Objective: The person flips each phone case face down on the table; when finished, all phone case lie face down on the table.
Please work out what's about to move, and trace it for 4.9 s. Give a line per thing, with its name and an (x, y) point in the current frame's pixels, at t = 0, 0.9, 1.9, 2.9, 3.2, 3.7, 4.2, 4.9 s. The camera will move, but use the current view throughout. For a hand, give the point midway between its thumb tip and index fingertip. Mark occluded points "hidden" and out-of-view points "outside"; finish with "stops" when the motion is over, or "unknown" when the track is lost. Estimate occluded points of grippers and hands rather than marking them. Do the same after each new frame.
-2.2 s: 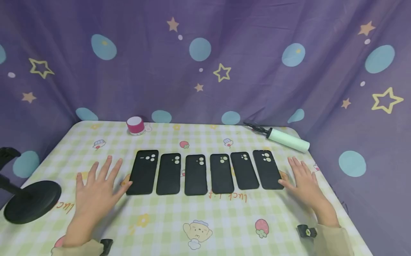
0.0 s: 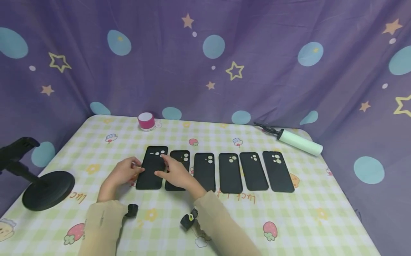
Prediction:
left hand: (138, 168) (133, 166) (135, 161) (144, 162) (145, 164) (141, 165) stops
right hand: (154, 163) (148, 165) (145, 168) (144, 163) (145, 163) (150, 163) (154, 171) (159, 165)

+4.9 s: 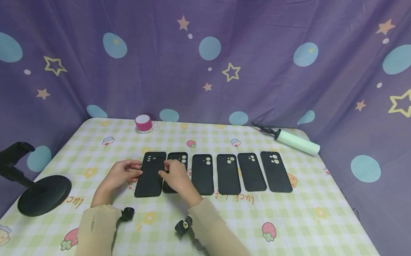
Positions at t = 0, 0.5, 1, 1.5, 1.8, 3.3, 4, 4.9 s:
left hand: (137, 167) (144, 161) (162, 163) (163, 165) (164, 166) (163, 156) (169, 158) (167, 165)
right hand: (157, 167) (176, 161) (180, 162) (180, 164) (180, 164) (172, 163) (170, 161) (179, 165)

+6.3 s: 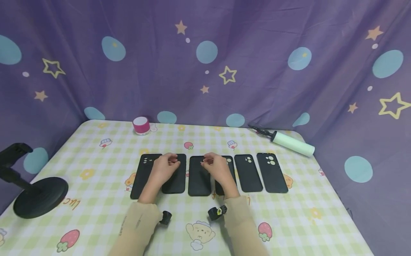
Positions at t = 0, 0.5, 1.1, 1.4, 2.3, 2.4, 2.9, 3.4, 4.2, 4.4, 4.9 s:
left hand: (173, 159) (188, 164) (189, 167) (188, 165) (185, 163) (185, 163) (188, 160) (192, 160) (191, 167) stops
right hand: (198, 160) (203, 164) (202, 164) (201, 163) (199, 164) (198, 165) (197, 163) (196, 160) (197, 161) (199, 161) (205, 165)

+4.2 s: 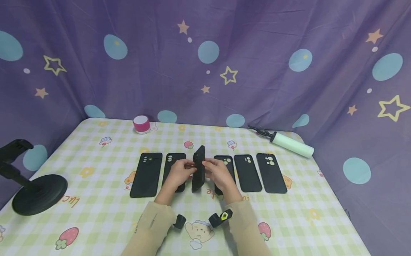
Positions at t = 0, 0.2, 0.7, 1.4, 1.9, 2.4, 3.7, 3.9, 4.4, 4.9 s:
black phone case: (225, 175) (225, 175) (225, 175) (225, 175) (225, 175) (225, 175) (224, 172) (223, 172) (222, 171) (219, 169)
left hand: (191, 167) (190, 166) (189, 166) (191, 162) (211, 166) (216, 168) (214, 167) (211, 166) (208, 166) (206, 163)
right hand: (197, 160) (199, 161) (205, 165) (214, 160) (226, 159) (228, 161) (227, 162) (227, 162) (224, 161) (218, 163)

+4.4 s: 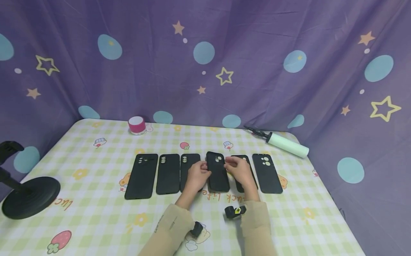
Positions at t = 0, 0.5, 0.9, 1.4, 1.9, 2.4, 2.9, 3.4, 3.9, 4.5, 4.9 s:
left hand: (204, 167) (202, 164) (202, 161) (204, 160) (207, 164) (206, 166) (206, 166) (206, 166) (215, 165) (233, 174) (232, 172)
right hand: (220, 161) (214, 164) (209, 162) (208, 158) (210, 157) (217, 160) (220, 165) (221, 163) (240, 158) (247, 162) (245, 163)

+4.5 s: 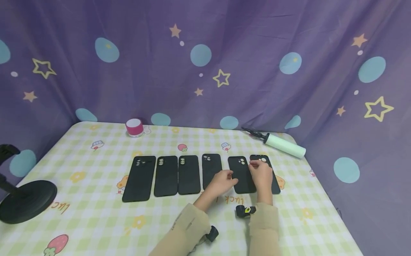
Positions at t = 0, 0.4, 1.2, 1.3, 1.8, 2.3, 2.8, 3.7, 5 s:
black phone case: (241, 175) (240, 172) (237, 170) (236, 169) (235, 169) (235, 168) (235, 167) (233, 167) (237, 170)
left hand: (230, 175) (230, 173) (225, 168) (224, 168) (223, 166) (224, 166) (224, 164) (226, 165) (226, 168)
right hand: (245, 163) (243, 163) (239, 164) (238, 164) (235, 163) (232, 163) (231, 160) (229, 158) (240, 166)

